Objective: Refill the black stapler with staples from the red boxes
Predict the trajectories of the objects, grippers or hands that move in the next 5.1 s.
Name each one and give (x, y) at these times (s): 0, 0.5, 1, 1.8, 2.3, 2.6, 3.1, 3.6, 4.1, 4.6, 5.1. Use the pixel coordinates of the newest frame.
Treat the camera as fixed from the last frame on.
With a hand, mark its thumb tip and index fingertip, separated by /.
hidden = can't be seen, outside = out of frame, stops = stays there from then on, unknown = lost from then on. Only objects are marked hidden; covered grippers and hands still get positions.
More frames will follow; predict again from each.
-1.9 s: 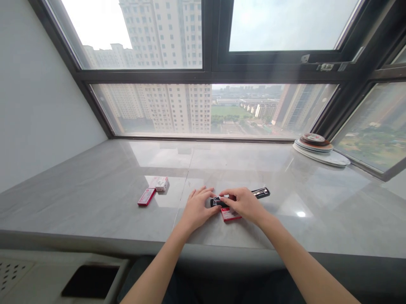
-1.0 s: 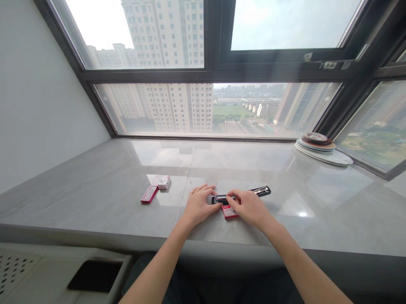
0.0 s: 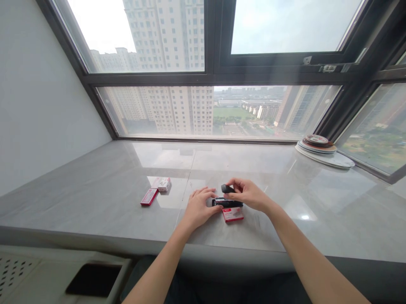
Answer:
black stapler: (228, 199) (245, 196) (252, 203) (237, 202) (237, 203) (237, 203) (237, 203) (237, 204) (236, 203) (237, 204) (313, 199)
red staple box: (149, 197) (149, 197) (149, 197) (149, 197) (156, 193) (163, 205) (228, 208) (232, 212) stops
red staple box: (155, 183) (155, 183) (155, 183) (155, 183) (155, 183) (155, 183) (155, 183) (155, 183) (185, 193) (228, 207) (231, 206)
left hand: (222, 207)/(220, 200) (216, 200)/(220, 193) (228, 226)/(249, 216) (234, 223)/(234, 198) (171, 191)/(161, 187) (169, 206)/(163, 196) (228, 219)/(227, 200) (204, 186)/(206, 176) unknown
right hand: (227, 195)/(228, 191) (239, 189)/(245, 195) (252, 195)/(249, 196) (238, 195)/(239, 195) unknown

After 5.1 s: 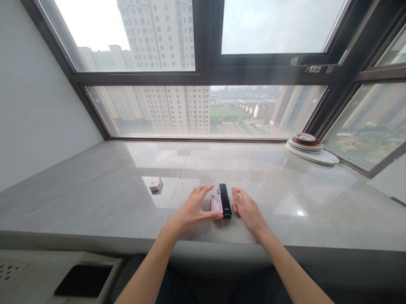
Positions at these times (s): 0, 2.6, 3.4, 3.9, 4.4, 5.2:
red staple box: (216, 203) (287, 198) stops
small white patterned box: (155, 184) (275, 185) stops
left hand: (215, 208)/(213, 188) (270, 187)/(269, 184) (208, 209)/(207, 193) stops

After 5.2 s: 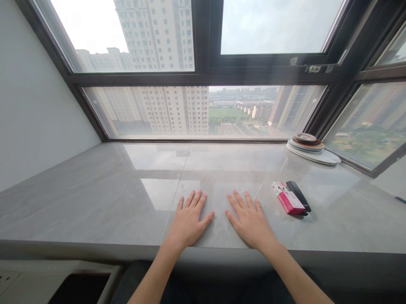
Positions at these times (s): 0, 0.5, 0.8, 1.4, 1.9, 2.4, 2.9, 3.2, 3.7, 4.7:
black stapler: (299, 197) (299, 197) (299, 197) (299, 197) (299, 197) (299, 197) (299, 197) (290, 196) (277, 196) (240, 197)
red staple box: (291, 203) (291, 203) (291, 203) (291, 203) (291, 203) (291, 203) (291, 203) (291, 203) (291, 203) (201, 206)
red staple box: (293, 199) (293, 199) (293, 199) (293, 199) (293, 199) (293, 199) (293, 199) (293, 199) (293, 199) (200, 201)
small white patterned box: (278, 187) (278, 187) (278, 187) (278, 187) (278, 187) (278, 187) (278, 187) (278, 187) (278, 187) (200, 189)

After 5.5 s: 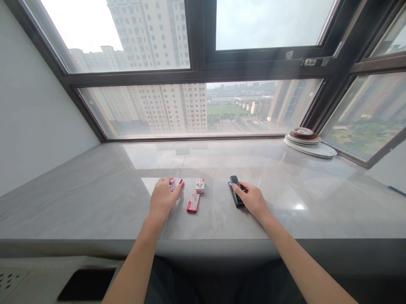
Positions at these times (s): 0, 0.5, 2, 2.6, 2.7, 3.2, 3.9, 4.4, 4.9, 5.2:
black stapler: (237, 191) (236, 192) (210, 190) (227, 194) stops
red staple box: (193, 203) (193, 203) (193, 203) (193, 203) (193, 203) (217, 210) (212, 211) (209, 212) stops
red staple box: (175, 183) hidden (160, 205) stops
left hand: (179, 185)/(175, 180) (182, 199)/(181, 194) (211, 217)/(209, 202) (209, 218)/(209, 202) (209, 218)/(209, 205) (210, 217)/(208, 209) (208, 216)/(210, 202) (208, 217)/(206, 208) stops
right hand: (235, 185)/(235, 191) (233, 187)/(236, 182) (207, 184)/(209, 184) (255, 187)/(252, 192) (251, 192)/(249, 199) (224, 205)/(228, 213) (210, 194)/(211, 197) (207, 195)/(206, 196) (203, 199)/(203, 201) (212, 214)/(211, 218)

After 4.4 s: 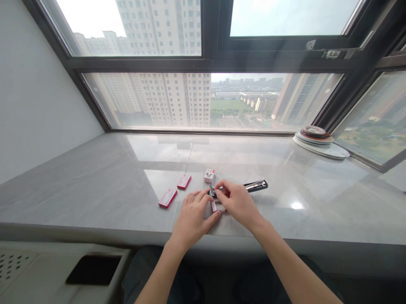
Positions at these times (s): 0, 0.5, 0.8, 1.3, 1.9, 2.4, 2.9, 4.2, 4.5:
black stapler: (239, 190) (238, 189) (238, 190) (238, 190) (240, 190) (227, 187) (230, 187) (240, 190) (233, 189)
red staple box: (218, 207) (217, 207) (219, 207) (225, 204) (227, 205) (227, 205) (221, 207) hidden hidden
red staple box: (184, 182) (184, 182) (184, 182) (184, 182) (184, 182) (184, 182) (184, 182) (193, 176) (200, 174)
left hand: (218, 212)/(217, 203) (218, 212)/(217, 203) (217, 211)/(216, 204) (213, 202)/(211, 210) (230, 208)/(227, 195) (231, 209)/(226, 195) (218, 211)/(218, 208) (207, 186)/(206, 172) (211, 184)/(213, 176)
right hand: (218, 190)/(216, 190) (214, 194)/(214, 196) (223, 209)/(222, 214) (237, 204)/(241, 212) (264, 199)/(265, 187) (228, 185)/(229, 182) (230, 188)/(230, 183) (243, 184)/(243, 183) (233, 185)/(230, 182)

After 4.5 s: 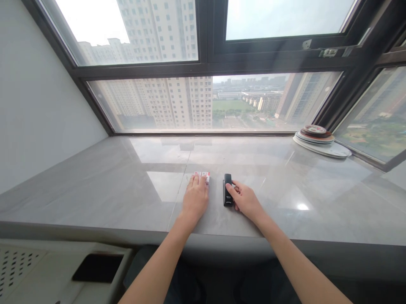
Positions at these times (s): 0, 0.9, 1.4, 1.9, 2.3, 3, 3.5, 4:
black stapler: (228, 190) (162, 188) stops
red staple box: (197, 176) (167, 178) (151, 179) stops
small white patterned box: (206, 177) (174, 178) (157, 178) stops
left hand: (207, 185)/(209, 177) (153, 187)/(159, 179) (205, 193)/(208, 183) (212, 191)/(207, 178) unknown
right hand: (227, 186)/(226, 183) (163, 184)/(166, 180) (240, 193)/(240, 179) (238, 196)/(238, 181) (237, 197)/(238, 181) unknown

